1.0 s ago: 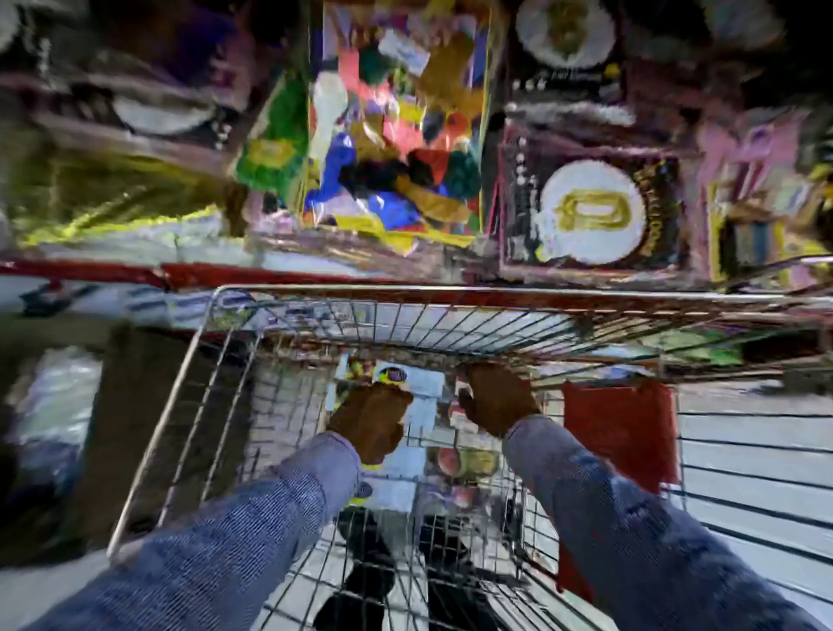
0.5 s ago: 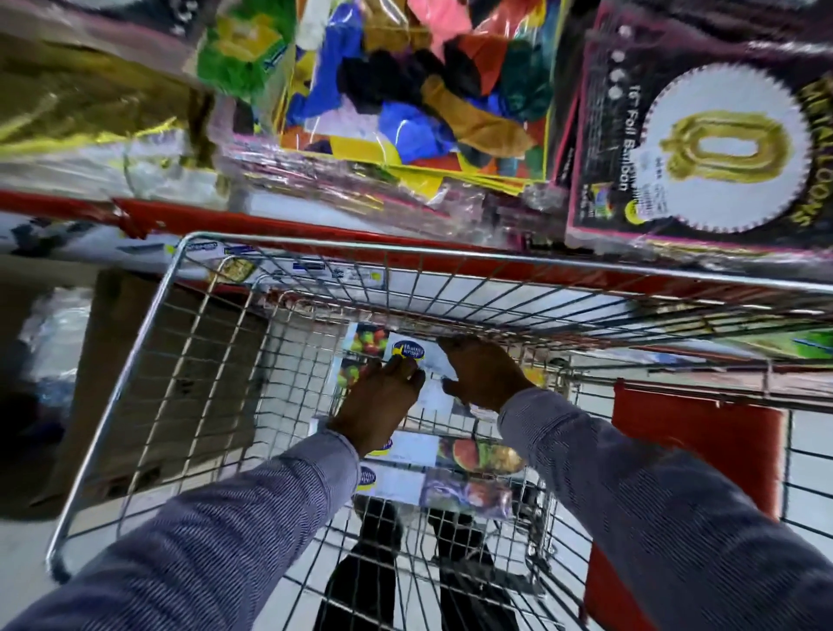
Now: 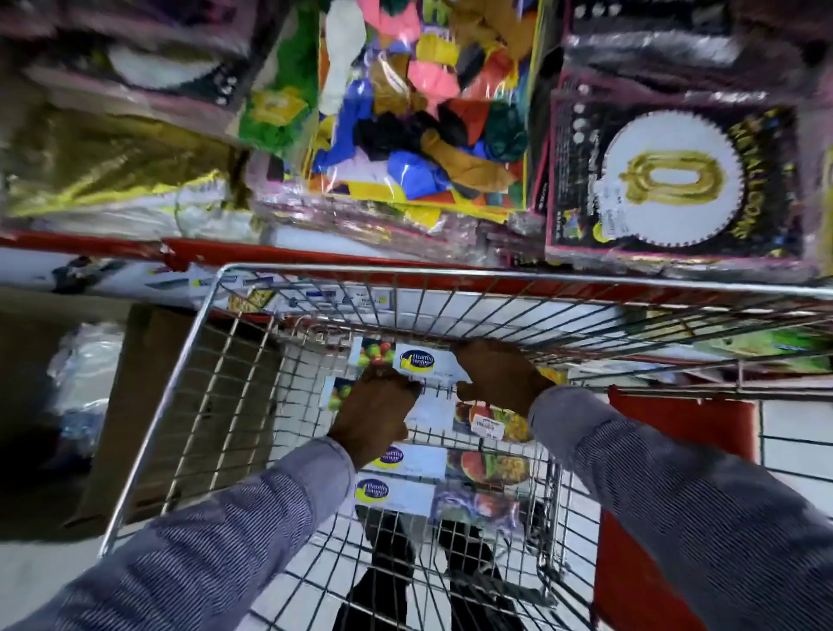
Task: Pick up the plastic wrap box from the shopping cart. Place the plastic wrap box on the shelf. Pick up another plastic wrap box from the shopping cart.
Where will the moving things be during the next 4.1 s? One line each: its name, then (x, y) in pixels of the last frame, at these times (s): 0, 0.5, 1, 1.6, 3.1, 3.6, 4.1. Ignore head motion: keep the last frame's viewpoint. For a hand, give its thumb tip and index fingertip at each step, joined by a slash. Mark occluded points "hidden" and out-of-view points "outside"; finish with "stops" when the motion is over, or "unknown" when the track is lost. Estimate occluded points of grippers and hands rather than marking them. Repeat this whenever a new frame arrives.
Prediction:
light blue plastic wrap box with fruit pictures: (456, 366) (455, 228) hidden outside outside stops
light blue plastic wrap box with fruit pictures: (427, 411) (465, 358) hidden hidden hidden hidden hidden
left hand: (395, 415)/(407, 386) (382, 407)/(413, 275) unknown
right hand: (459, 386)/(455, 347) (482, 278)/(478, 179) unknown

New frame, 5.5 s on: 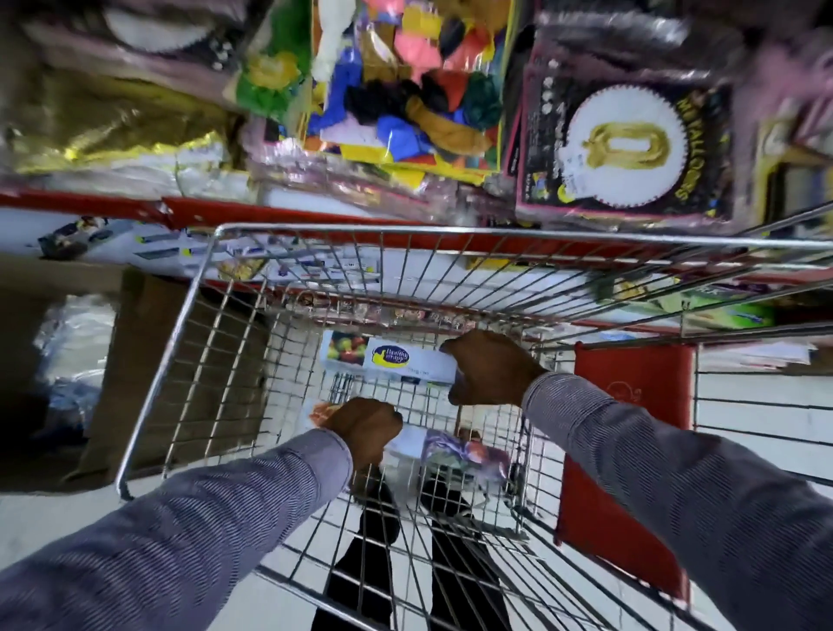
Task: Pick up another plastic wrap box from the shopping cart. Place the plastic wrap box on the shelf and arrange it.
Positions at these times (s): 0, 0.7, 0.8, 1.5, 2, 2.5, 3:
left hand: (371, 439)/(381, 424) outside unknown

